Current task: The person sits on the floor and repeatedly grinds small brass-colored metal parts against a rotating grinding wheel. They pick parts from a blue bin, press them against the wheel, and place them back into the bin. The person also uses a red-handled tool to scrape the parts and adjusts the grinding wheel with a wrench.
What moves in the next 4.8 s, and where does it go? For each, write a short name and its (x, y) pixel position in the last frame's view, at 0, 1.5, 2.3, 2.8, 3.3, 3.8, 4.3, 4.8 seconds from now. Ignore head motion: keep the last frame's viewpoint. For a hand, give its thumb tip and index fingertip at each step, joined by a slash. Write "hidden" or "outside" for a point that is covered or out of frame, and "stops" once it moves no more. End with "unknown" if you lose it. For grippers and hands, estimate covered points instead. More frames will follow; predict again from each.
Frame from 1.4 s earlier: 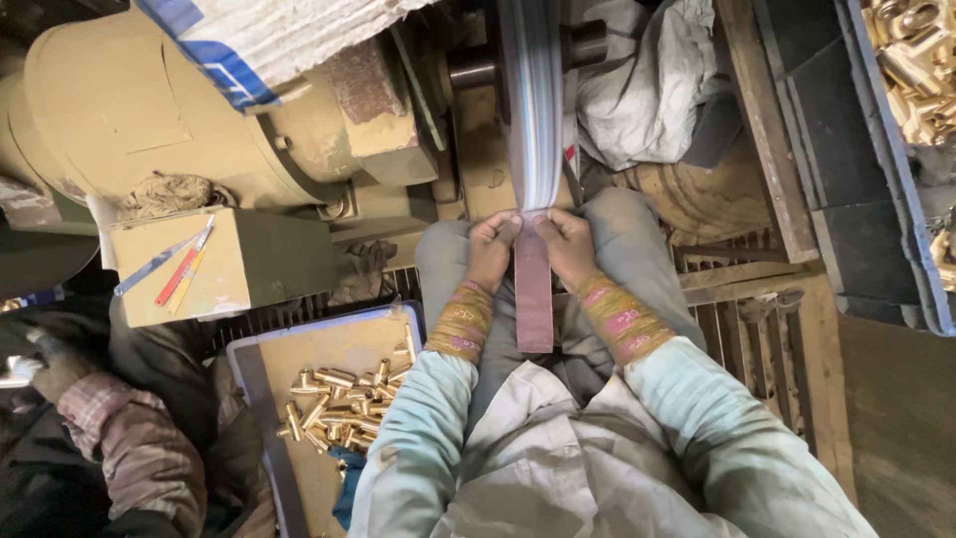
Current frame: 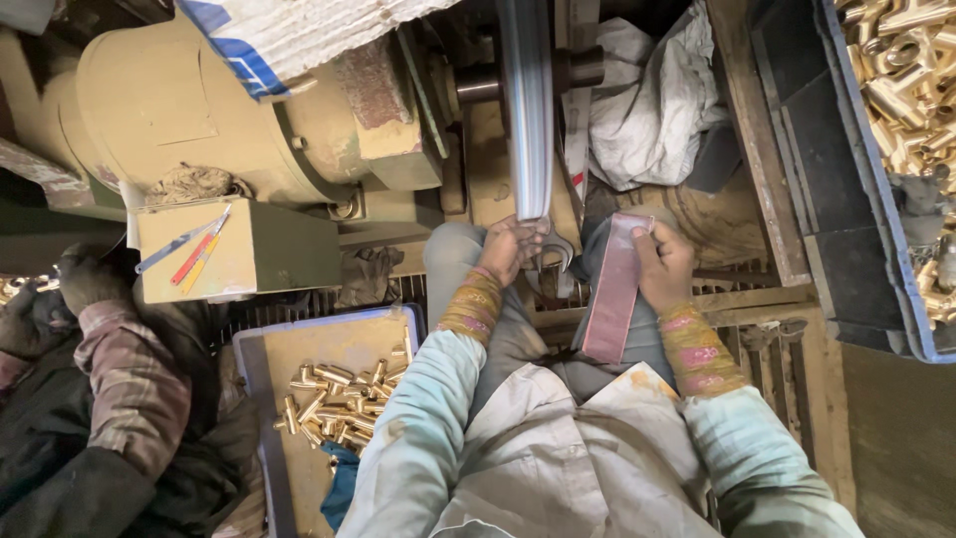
left hand: (531, 230)/(540, 218) (481, 201)/(511, 179) (481, 180)/(490, 178) (467, 72)/(470, 34) (443, 4)/outside outside outside outside
right hand: (637, 231)/(630, 234) (635, 230)/(626, 226) (641, 222)/(637, 222) (643, 212)/(643, 205) (636, 230)/(632, 219) (629, 227)/(628, 219) stops

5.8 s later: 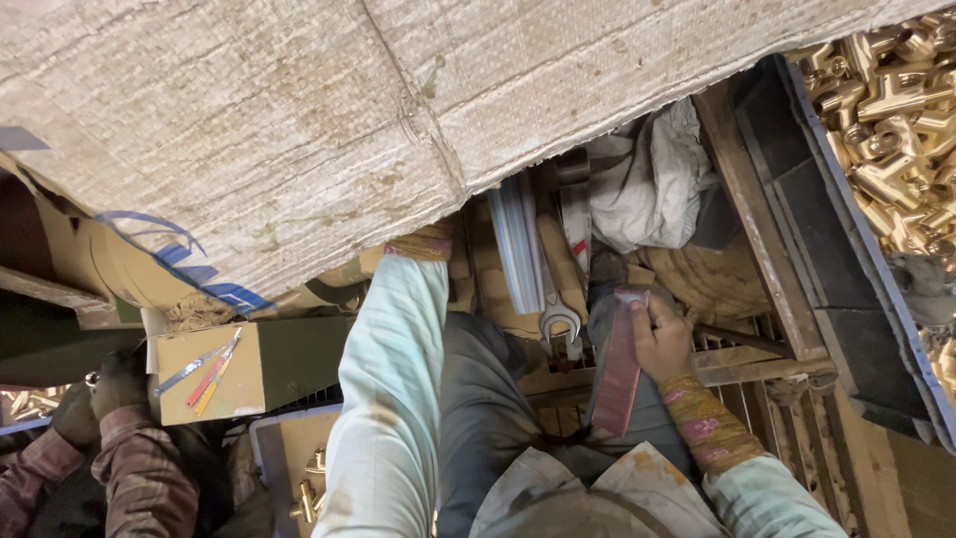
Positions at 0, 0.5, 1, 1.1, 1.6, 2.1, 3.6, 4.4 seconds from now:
maroon abrasive strip: (618, 362) (617, 361) (617, 362) (615, 362) (619, 362) (621, 377) (188, 279) (188, 279)
left hand: (446, 104)/(447, 86) (444, 103)/(448, 90) (444, 102)/(451, 94) (445, 102)/(451, 95) (450, 112)/(458, 110) (522, 375)/(526, 361) (186, 364)/(174, 353) (215, 375)/(208, 370)
right hand: (637, 303)/(636, 296) (636, 303)/(633, 294) (635, 303)/(632, 295) (635, 303)/(632, 295) (639, 303)/(635, 293) (651, 319)/(643, 314) (570, 365)/(570, 351) (571, 351)/(570, 340)

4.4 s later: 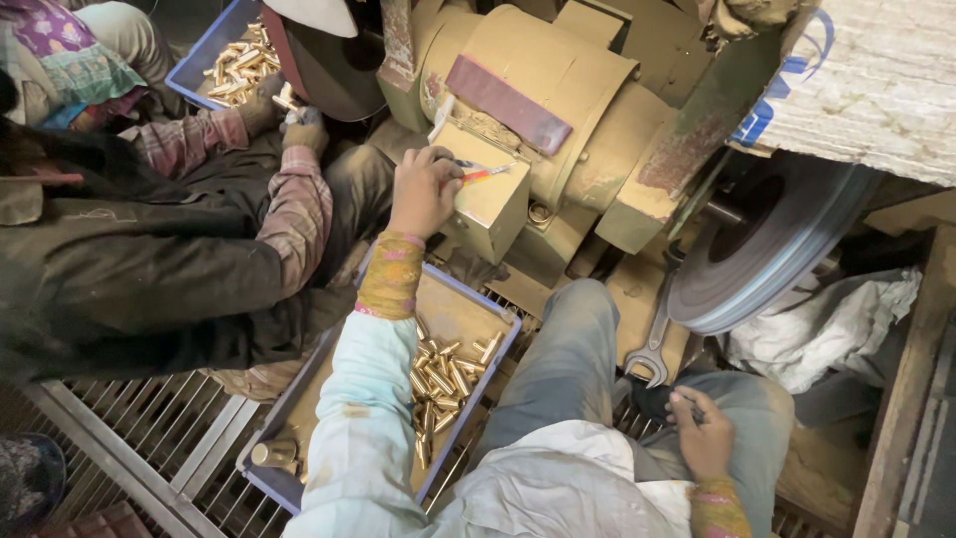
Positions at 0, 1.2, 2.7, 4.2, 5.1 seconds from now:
thin red blade: (475, 175) (686, 424) (658, 335) stops
left hand: (458, 185)/(460, 178) (662, 421)/(668, 414) (650, 331)/(646, 333) (656, 333)/(652, 335) (664, 335)/(659, 337)
right hand: (675, 398)/(677, 390) (689, 434)/(684, 419) (671, 343)/(673, 343) (669, 342)/(669, 340) (678, 343)/(681, 340)

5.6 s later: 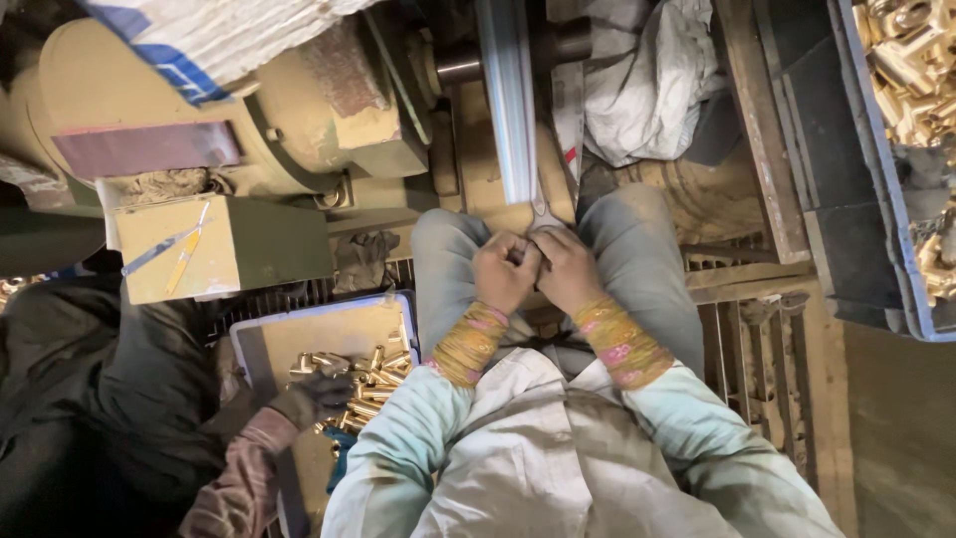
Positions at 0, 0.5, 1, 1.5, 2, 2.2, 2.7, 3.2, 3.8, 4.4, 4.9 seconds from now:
thin red blade: (523, 214) (540, 222) (541, 207) (537, 210) (533, 209) (530, 209) (521, 213) (510, 208) (504, 206) (515, 201) (540, 222)
left hand: (536, 245)/(528, 250) (526, 226)/(532, 225) (527, 212)/(529, 212) (523, 213)/(525, 207) (519, 210)/(518, 210) (516, 211)/(514, 210) (503, 217)/(501, 215) (498, 215)/(492, 219) (495, 211)/(492, 215) (503, 211)/(499, 216) (541, 234)/(537, 234)
right hand: (541, 251)/(538, 231) (556, 223)/(544, 221) (553, 205)/(548, 209) (544, 205)/(542, 208) (539, 210)/(534, 210) (536, 210)/(531, 211) (540, 216)/(529, 221) (521, 208)/(510, 209) (517, 205)/(507, 206) (530, 201)/(519, 202) (547, 232)/(547, 221)

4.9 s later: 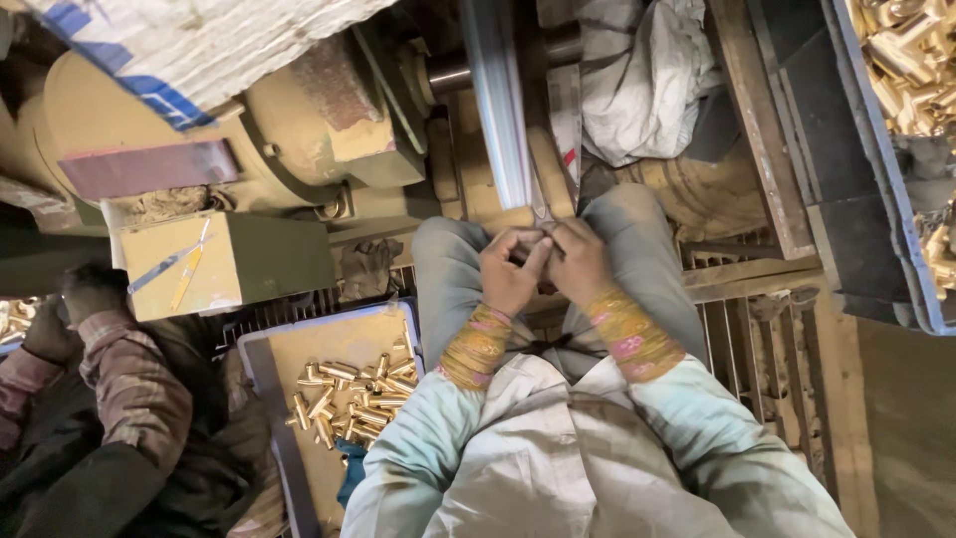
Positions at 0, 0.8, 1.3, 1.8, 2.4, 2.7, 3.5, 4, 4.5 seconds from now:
thin red blade: (539, 229) (553, 211) (552, 208) (542, 210) (538, 210) (545, 212) (552, 210) (545, 211) (535, 210)
left hand: (541, 241)/(537, 240) (541, 216)/(543, 214) (531, 213)/(535, 209) (523, 213)/(526, 209) (517, 211)/(518, 208) (527, 217)/(529, 212) (532, 217)/(535, 214) (527, 215)/(528, 213) (523, 214)/(523, 212)
right hand: (547, 238)/(547, 228) (565, 210)/(566, 209) (554, 210)/(553, 210) (546, 212)/(545, 211) (541, 213)/(540, 211) (549, 213)/(544, 221) (549, 210)/(548, 213) (543, 212)/(544, 215) (539, 214)/(541, 222)

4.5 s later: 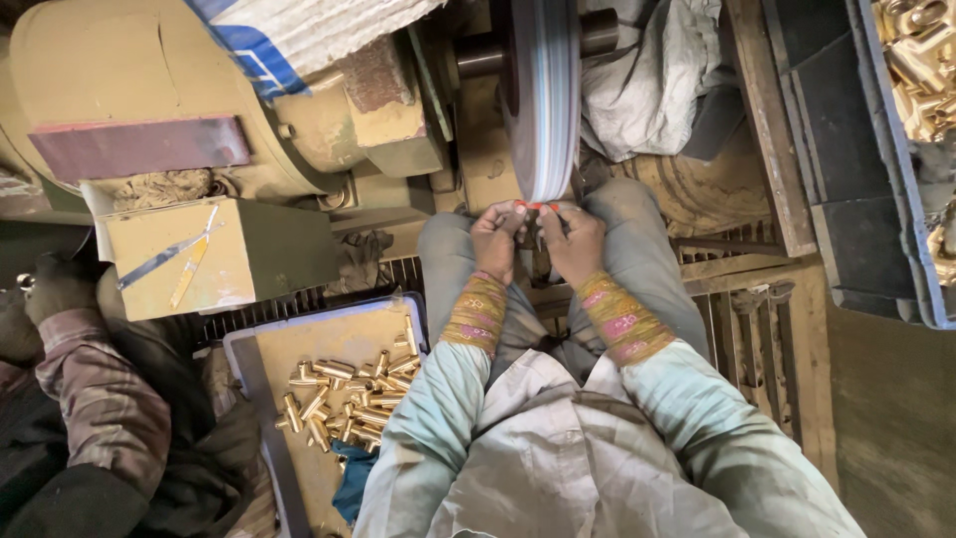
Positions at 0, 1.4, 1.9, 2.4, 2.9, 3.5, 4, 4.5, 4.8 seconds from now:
thin red blade: (536, 205) (511, 208) (508, 206) (513, 203) (505, 206) (500, 206) (516, 201) (543, 206) (543, 203)
left hand: (521, 209)/(522, 206) (496, 209)/(494, 215) (498, 208)/(496, 215) (504, 208)/(502, 212) (492, 209)/(490, 214) (492, 210)/(489, 215) (505, 210)/(503, 211) (522, 210)/(525, 208) (530, 207)/(533, 205)
right hand: (543, 210)/(543, 217) (518, 204)/(519, 201) (522, 203)/(523, 198) (531, 198)/(530, 198) (517, 204)/(517, 202) (514, 201)/(515, 199) (532, 199)/(533, 200) (560, 207)/(564, 206) (561, 204)/(565, 205)

